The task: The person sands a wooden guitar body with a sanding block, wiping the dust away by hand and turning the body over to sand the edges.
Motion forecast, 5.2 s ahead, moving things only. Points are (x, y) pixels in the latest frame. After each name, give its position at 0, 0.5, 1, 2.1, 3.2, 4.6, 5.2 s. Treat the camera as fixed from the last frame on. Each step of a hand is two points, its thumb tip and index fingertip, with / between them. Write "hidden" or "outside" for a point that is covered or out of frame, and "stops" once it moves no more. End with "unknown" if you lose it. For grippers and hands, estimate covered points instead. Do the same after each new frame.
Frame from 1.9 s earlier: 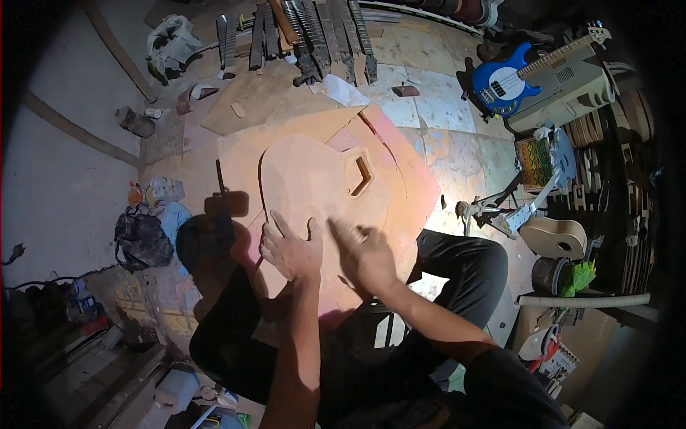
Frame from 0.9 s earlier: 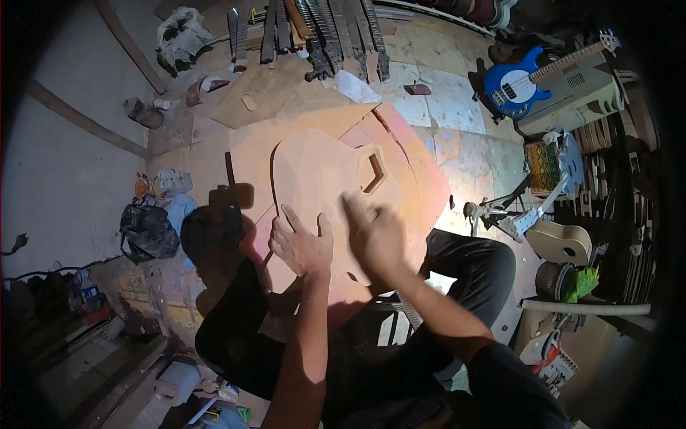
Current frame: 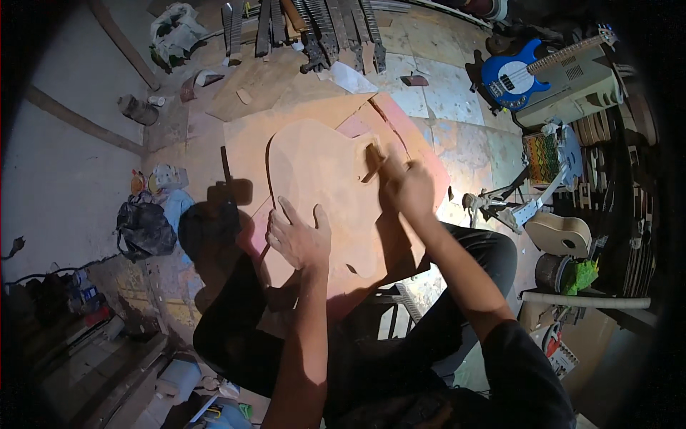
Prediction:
unfinished wooden guitar body: (323, 193) (313, 196) (312, 194) (308, 196) (305, 196) (314, 219) (319, 203)
wooden sanding block: (396, 166) (367, 197) (372, 190) (338, 161) (330, 177) (382, 278) (303, 279)
left hand: (312, 210)/(275, 201) (311, 211)/(274, 202) (310, 212)/(272, 203) (306, 214)/(275, 203) (308, 213)/(275, 204) (375, 281)/(357, 249) (265, 230)/(262, 231)
right hand: (381, 183)/(376, 167) (368, 207)/(357, 186) (379, 197)/(364, 170) (350, 180)/(331, 138) (336, 195)/(320, 161) (386, 271)/(369, 241) (309, 284)/(288, 265)

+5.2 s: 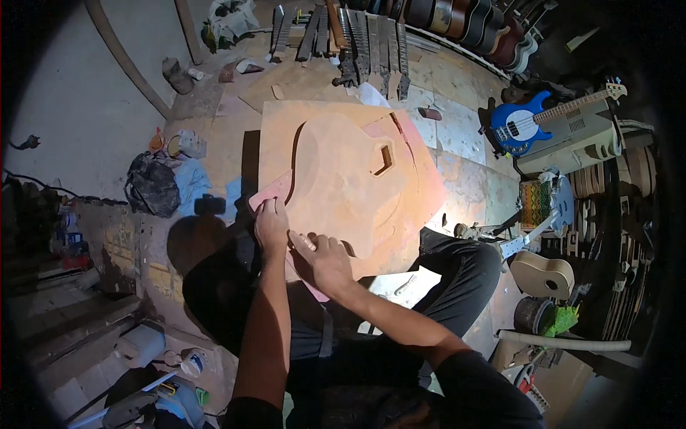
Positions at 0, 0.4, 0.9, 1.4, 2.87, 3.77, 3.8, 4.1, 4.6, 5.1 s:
wooden sanding block: (308, 247) (329, 233) (327, 226) (316, 230) (451, 193) (442, 193) (441, 193) (421, 194) (385, 214) (382, 221)
left hand: (281, 200)/(276, 202) (282, 204)/(279, 201) (280, 203)/(277, 206) (279, 204)/(274, 205) (410, 178)/(385, 153) (396, 208)/(396, 186) (394, 217)/(394, 193) (321, 226)/(309, 202) (294, 221)/(268, 197) (289, 241)/(273, 200)
right hand: (311, 255)/(298, 229) (332, 239)/(319, 213) (335, 227)/(318, 203) (328, 236)/(310, 215) (446, 197)/(465, 173) (436, 201)/(453, 171) (436, 200)/(453, 170) (417, 203)/(432, 175) (376, 223)/(392, 200) (377, 232)/(391, 209)

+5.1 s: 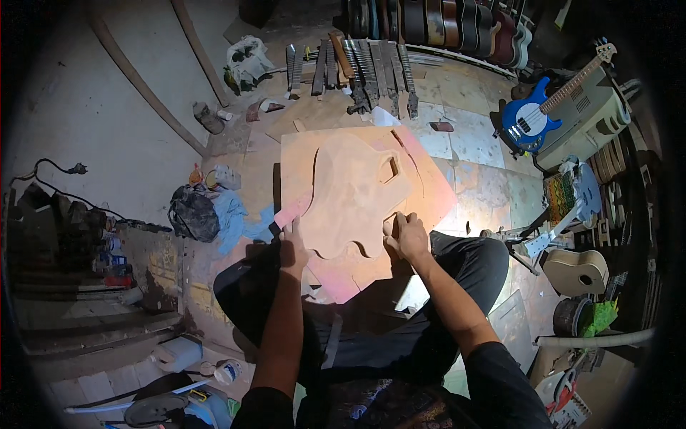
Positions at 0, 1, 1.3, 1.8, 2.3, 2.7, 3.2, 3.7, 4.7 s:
unfinished wooden guitar body: (348, 196) (357, 197) (358, 192) (344, 203) (335, 213) (326, 222) (329, 225) (345, 219) (362, 221)
folded piece of sandpaper: hidden (409, 215) (409, 206) (411, 201) (420, 211) (360, 219) (345, 243) (358, 245) (384, 246)
left hand: (312, 253)/(294, 218) (331, 252)/(311, 234) (327, 245)/(309, 229) (307, 254)/(268, 218) (303, 246)/(265, 231) (299, 254)/(269, 237) (312, 258)/(283, 247) (339, 258)/(309, 245) (374, 269)/(352, 244)
right hand: (388, 238)/(399, 216) (401, 207)/(393, 217) (396, 205)/(390, 204) (403, 203)/(390, 203) (405, 215)/(402, 214) (376, 256)/(367, 219) (369, 269)/(348, 232) (388, 275)/(368, 234) (383, 291)/(373, 247)

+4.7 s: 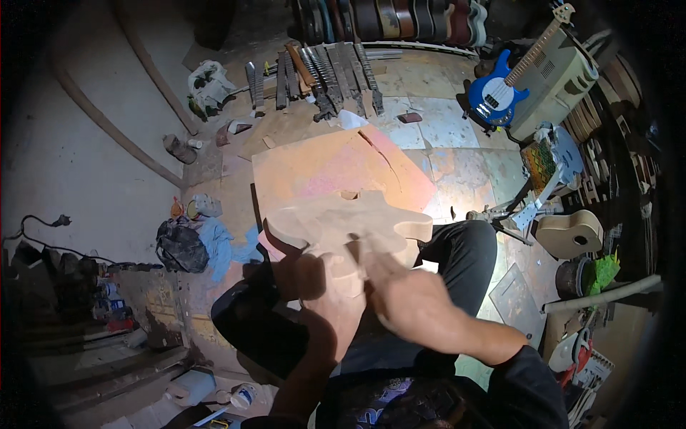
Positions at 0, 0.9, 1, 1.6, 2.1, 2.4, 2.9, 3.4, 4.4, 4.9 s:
unfinished wooden guitar body: (343, 231) (362, 221) (363, 223) (362, 218) (327, 210) (321, 211) (324, 207) (333, 210) (349, 208) (357, 221)
folded piece of sandpaper: (369, 251) (393, 223) (394, 220) (383, 203) (360, 168) (357, 164) (353, 186) (351, 167) (369, 218) (383, 247)
left hand: (364, 273)/(337, 254) (387, 261)/(374, 237) (386, 261)/(375, 238) (369, 249)/(347, 226) (312, 244)/(285, 230) (310, 243)/(284, 233) (304, 242)/(281, 234) (335, 238)/(302, 228) (363, 239)/(341, 228) (392, 262)/(364, 235)
right hand: (376, 294)/(359, 254) (409, 259)/(392, 219) (411, 257)/(393, 216) (406, 226)/(390, 194) (368, 197)/(355, 167) (373, 203)/(349, 170) (366, 216)/(349, 179) (374, 202)/(349, 165) (385, 254)/(361, 210) (410, 272)/(379, 248)

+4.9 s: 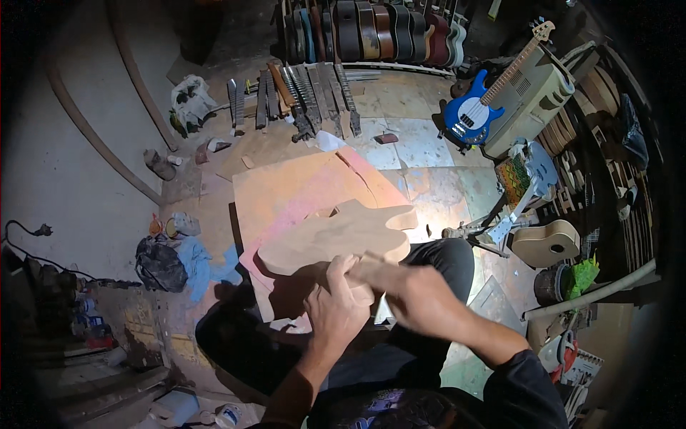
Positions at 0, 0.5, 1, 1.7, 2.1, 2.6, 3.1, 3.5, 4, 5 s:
unfinished wooden guitar body: (338, 241) (336, 246) (334, 248) (326, 244) (330, 239) (335, 236) (333, 242) (330, 236) (324, 227) (286, 209)
folded piece of sandpaper: (364, 266) (377, 255) (383, 243) (372, 216) (370, 207) (373, 231) (363, 260) (369, 217) (312, 230) (340, 209)
left hand: (372, 279)/(345, 255) (375, 286)/(346, 250) (360, 294)/(341, 259) (338, 289)/(320, 265) (345, 279)/(321, 258) (375, 264)/(338, 227) (375, 266)/(337, 226) (364, 262)/(343, 238) (321, 266)/(295, 248) (287, 228)/(241, 212)
right hand: (391, 289)/(360, 267) (397, 289)/(365, 265) (411, 268)/(381, 242) (370, 248)/(366, 213) (379, 240)/(371, 203) (396, 262)/(370, 227) (397, 277)/(365, 245) (384, 266)/(362, 228) (345, 266)/(313, 233) (353, 245)/(335, 210)

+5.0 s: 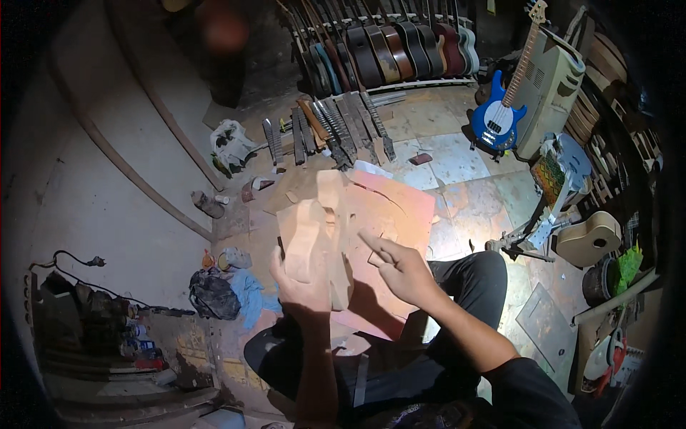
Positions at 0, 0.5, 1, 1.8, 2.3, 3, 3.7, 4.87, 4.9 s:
unfinished wooden guitar body: (319, 241) (337, 237) (340, 224) (324, 227) (324, 221) (314, 224) (310, 218) (339, 243) (340, 245)
folded piece of sandpaper: (367, 237) (362, 265) (355, 220) (327, 220) (343, 191) (336, 194) (344, 184) (358, 259) (360, 254)
left hand: (322, 258)/(281, 247) (350, 259)/(349, 245) (330, 246)/(300, 222) (318, 247)/(285, 231) (308, 240)/(280, 214) (284, 231)/(257, 212) (293, 227)/(267, 208) (323, 285)/(308, 283) (326, 291)/(316, 289)
right hand: (381, 269)/(362, 238) (373, 290)/(358, 254) (355, 252)/(348, 218) (344, 238)/(333, 218) (337, 225)/(333, 198) (327, 221)/(321, 211) (336, 200)/(332, 200) (368, 251)/(349, 241) (376, 252)/(357, 242)

